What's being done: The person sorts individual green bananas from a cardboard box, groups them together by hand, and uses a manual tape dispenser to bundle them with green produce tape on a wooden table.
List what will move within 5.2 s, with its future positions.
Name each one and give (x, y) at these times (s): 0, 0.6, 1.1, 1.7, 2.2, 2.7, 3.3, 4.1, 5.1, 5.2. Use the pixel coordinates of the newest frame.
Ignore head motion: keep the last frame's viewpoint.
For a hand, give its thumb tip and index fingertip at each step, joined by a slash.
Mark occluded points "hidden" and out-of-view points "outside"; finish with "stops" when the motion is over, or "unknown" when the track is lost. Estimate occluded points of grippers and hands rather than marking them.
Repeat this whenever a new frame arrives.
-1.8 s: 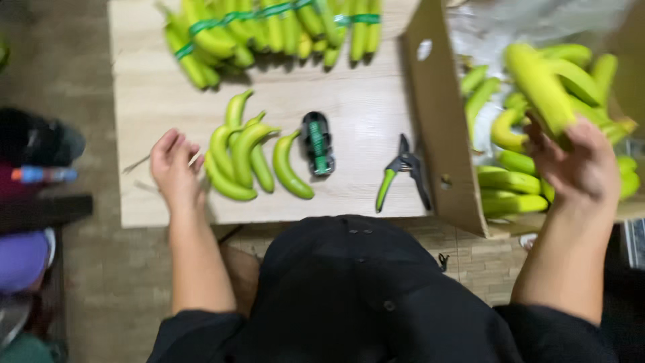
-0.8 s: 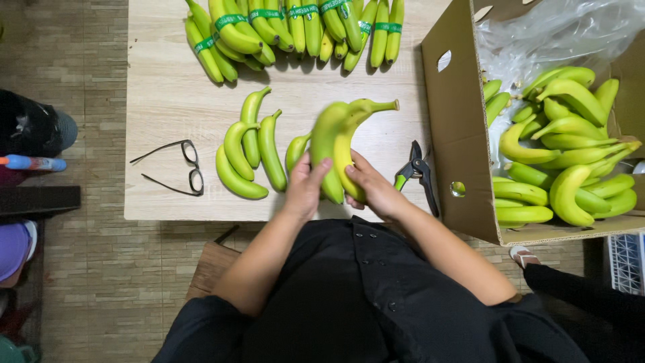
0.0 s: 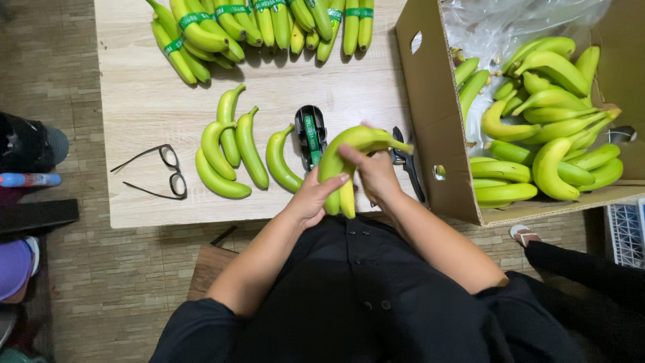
yellow and green banana pair: (343, 157) (328, 192) (321, 181) (334, 180) (349, 195) (338, 188) (334, 202) (339, 212) (342, 210) (345, 203)
left hand: (350, 175)/(345, 159) (323, 218)/(304, 181) (327, 201)/(318, 163) (328, 203)/(316, 164) (339, 211)/(338, 200) (326, 208)/(327, 195) (327, 217)/(323, 207) (333, 231)/(323, 209) (335, 201)/(346, 200) (336, 191)/(342, 190)
right hand: (339, 147)/(352, 130) (350, 180)/(351, 173) (320, 160)/(325, 158) (355, 223)/(353, 224) (352, 222)/(352, 223) (347, 205)/(336, 190) (324, 161)/(328, 155) (320, 168)/(322, 167) (339, 192)/(330, 166) (342, 179)/(338, 167)

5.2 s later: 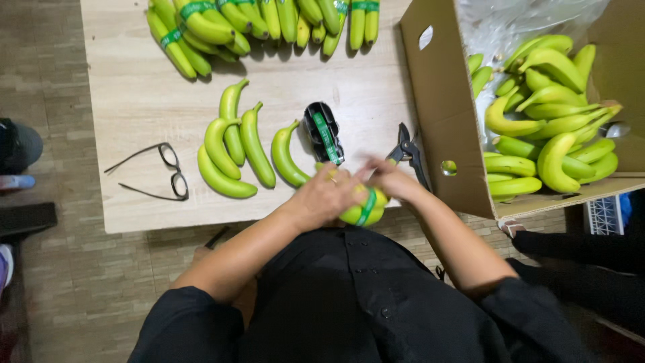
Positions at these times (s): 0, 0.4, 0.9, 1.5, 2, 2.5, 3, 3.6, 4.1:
yellow and green banana pair: (363, 205) (367, 137) (353, 134) (382, 71) (386, 76) stops
yellow and long green banana pair: (230, 113) (230, 113) (230, 113) (230, 113) (230, 113) (230, 113) (232, 107) (229, 125) (313, 134)
small curved green banana: (215, 146) (215, 146) (215, 146) (214, 147) (194, 124) (211, 114) (189, 108) stops
left hand: (359, 193)/(366, 192) (374, 158)/(357, 138) (344, 146)/(339, 132) (218, 164)/(201, 155) (200, 118)/(185, 108) (218, 112)/(192, 100) (234, 119)/(215, 114) (217, 107)/(198, 113) (281, 135)/(290, 129)
right hand: (359, 180)/(353, 168) (365, 172)/(442, 122) (345, 182)/(360, 121) (363, 105)/(388, 72) (386, 158)/(398, 132) (383, 178)/(390, 157) (369, 194)/(369, 175) (566, 168)/(567, 145) (501, 129)/(517, 129)

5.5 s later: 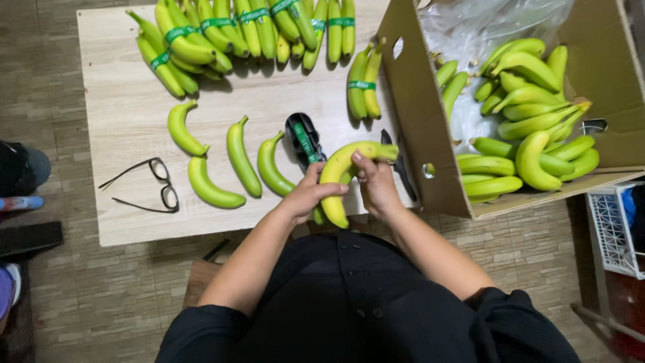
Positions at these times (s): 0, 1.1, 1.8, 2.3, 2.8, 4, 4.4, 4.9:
yellow and long green banana pair: (340, 173) (309, 189) (326, 196) (335, 196) (326, 193) (326, 224) (324, 213) (328, 215)
left hand: (348, 188)/(332, 168) (317, 202)/(310, 168) (324, 215)/(312, 192) (333, 218)/(332, 201) (322, 212)/(325, 198) (316, 242)/(314, 228) (317, 224)/(316, 209) (315, 204)/(326, 196)
right hand: (352, 152)/(357, 144) (313, 165)/(316, 164) (344, 218)/(343, 220) (342, 211)/(345, 212) (320, 174)/(317, 155) (305, 167)/(307, 168) (309, 174)/(310, 173) (323, 195)/(323, 195)

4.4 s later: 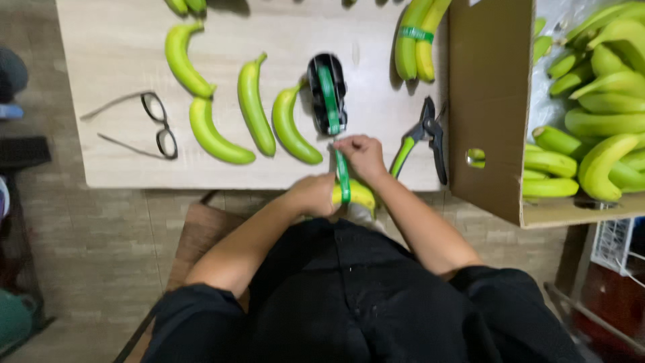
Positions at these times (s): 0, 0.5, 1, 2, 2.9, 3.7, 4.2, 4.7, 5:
yellow and long green banana pair: (348, 194) (353, 197) (386, 190) (399, 10) stops
green banana pair: (533, 35) (533, 35) (533, 35) (491, 70) (499, 124) (384, 161) (373, 160) (335, 158) (341, 164)
left hand: (339, 205)/(339, 185) (344, 188)/(360, 182) (395, 193)/(411, 202) (398, 33)/(390, 38) (489, 159)/(474, 102) (260, 133)/(229, 117) (295, 143)/(275, 134) (329, 166)/(319, 134) (350, 188)/(333, 141)
right hand: (336, 143)/(336, 142) (347, 170)/(347, 168) (383, 164)/(373, 162) (507, 57)/(503, 51) (508, 146)/(504, 100) (400, 161)/(375, 142) (387, 161)/(373, 136) (356, 158)/(354, 129) (360, 161)/(371, 136)

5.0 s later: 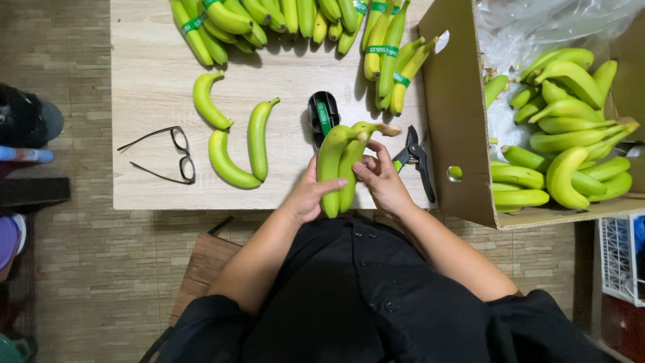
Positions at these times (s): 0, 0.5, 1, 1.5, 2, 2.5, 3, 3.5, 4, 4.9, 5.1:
green banana pair: (340, 166) (357, 179) (328, 176) (330, 172) (390, 135) (476, 139) (501, 130) (328, 128) (351, 162) (394, 146) (399, 145)
green and black pruning shears: (413, 158) (413, 158) (413, 158) (411, 156) (450, 188) (522, 203) (548, 189) (407, 173) (415, 165) stops
bunch of green bananas: (559, 61) (559, 61) (559, 61) (559, 61) (559, 61) (559, 61) (559, 61) (559, 61) (559, 61) (546, 69) (560, 66)
left hand: (347, 183)/(332, 147) (358, 203)/(350, 176) (324, 198)/(324, 189) (333, 201)/(333, 183) (369, 154)/(368, 104) (443, 132)/(486, 98) (466, 131)/(511, 93) (339, 161)/(332, 141) (362, 187)/(351, 183) (403, 160)/(377, 156) (410, 162)/(377, 147)
right hand: (356, 163)/(365, 142) (353, 170)/(358, 170) (398, 137)/(390, 140) (383, 179)/(433, 163) (439, 220)/(440, 188) (535, 240)/(518, 212) (548, 216)/(532, 206) (398, 181)/(408, 170) (415, 170)/(450, 140) (588, 62)/(578, 52) (590, 77)/(597, 38)

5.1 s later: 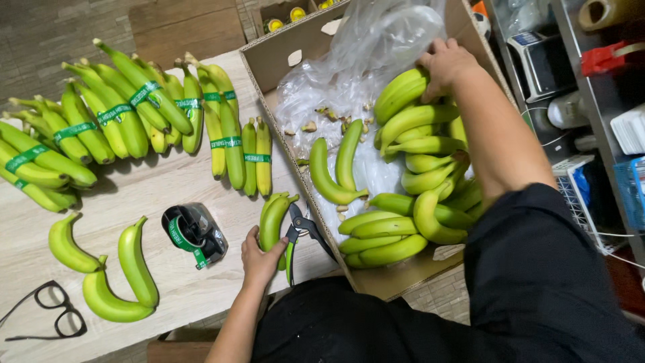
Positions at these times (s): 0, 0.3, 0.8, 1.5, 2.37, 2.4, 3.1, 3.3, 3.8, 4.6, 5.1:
green and black pruning shears: (301, 231) (301, 231) (301, 231) (301, 231) (301, 231) (301, 231) (301, 231) (301, 231) (301, 231) (299, 227) (318, 243)
bunch of green bananas: (403, 93) (419, 74) (247, 240) outside outside outside outside outside (43, 352) (74, 317) (3, 344)
slender green banana: hidden hidden hidden hidden hidden hidden (235, 206) (170, 210) (191, 176) stops
left hand: (284, 239)/(256, 227) (277, 240)/(248, 222) (249, 329)/(233, 185) outside/(90, 340) outside outside outside outside (2, 360)/(13, 337) (9, 323)/(62, 289) outside/(3, 304)
right hand: (422, 105)/(418, 64) (436, 94)/(424, 40) (281, 273)/(193, 230) outside/(99, 350) (34, 290)/(78, 260) (28, 305)/(66, 272) (80, 335)/(81, 319) (51, 278)/(62, 257) outside/(20, 341) (249, 282)/(305, 232) (298, 283)/(301, 255)

